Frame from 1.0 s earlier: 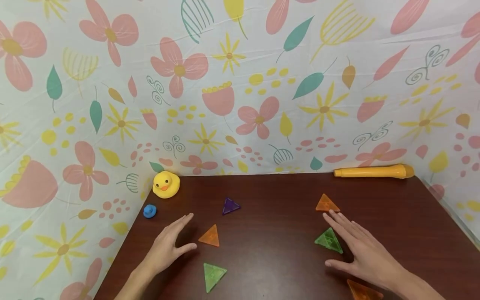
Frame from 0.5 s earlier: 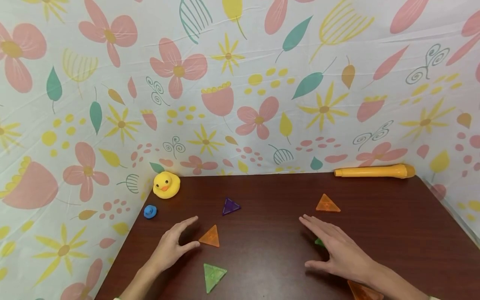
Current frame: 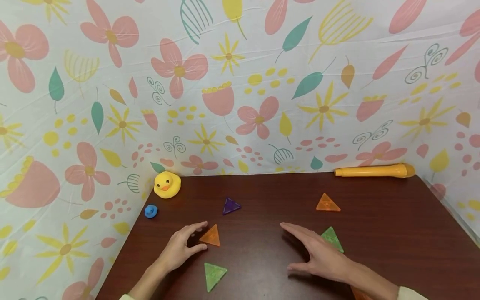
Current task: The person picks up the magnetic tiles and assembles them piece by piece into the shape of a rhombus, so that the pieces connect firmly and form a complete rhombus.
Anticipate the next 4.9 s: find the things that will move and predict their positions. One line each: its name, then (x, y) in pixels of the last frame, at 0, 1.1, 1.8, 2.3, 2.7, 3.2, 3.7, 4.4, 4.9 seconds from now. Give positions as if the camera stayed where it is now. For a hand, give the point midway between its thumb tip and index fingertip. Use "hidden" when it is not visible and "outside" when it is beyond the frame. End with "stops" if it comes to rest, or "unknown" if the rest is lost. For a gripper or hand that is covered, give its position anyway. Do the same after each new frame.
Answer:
orange triangular magnetic tile: (212, 237) (219, 237) (236, 239) (244, 238) (248, 238) stops
left hand: (215, 234) (225, 236) (242, 237) (251, 236) (255, 236) (256, 236) (247, 221) (239, 201) (238, 202)
right hand: (290, 245) (273, 235) (265, 234) (259, 236) (259, 236) unknown

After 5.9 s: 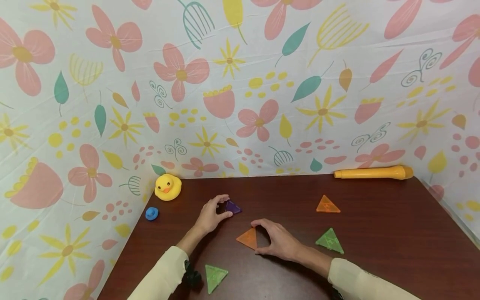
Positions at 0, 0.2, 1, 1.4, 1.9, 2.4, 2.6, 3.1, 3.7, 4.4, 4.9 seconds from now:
purple triangular magnetic tile: (232, 208) (232, 210) (233, 213) (232, 214) (234, 218) (234, 220) (236, 223) (242, 225) stops
left hand: (238, 204) (238, 206) (240, 210) (239, 210) (239, 215) (240, 218) (242, 220) (246, 223) (250, 226) stops

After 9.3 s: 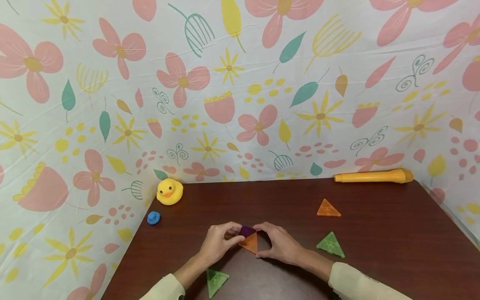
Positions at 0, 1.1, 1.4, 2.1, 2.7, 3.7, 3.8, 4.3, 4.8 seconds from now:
left hand: (252, 234) (233, 242) (230, 249) (227, 265) (225, 278) (228, 276) (229, 276) (228, 274) (226, 267)

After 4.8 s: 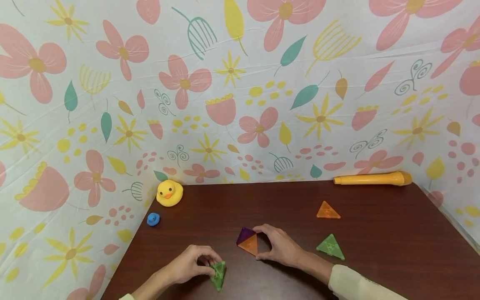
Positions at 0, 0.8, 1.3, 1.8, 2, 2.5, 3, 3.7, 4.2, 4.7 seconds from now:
green triangular magnetic tile: (217, 274) (226, 272) (231, 264) (239, 254) (243, 252) (247, 248) stops
left hand: (226, 269) (230, 266) (233, 257) (240, 249) (244, 247) (249, 245) stops

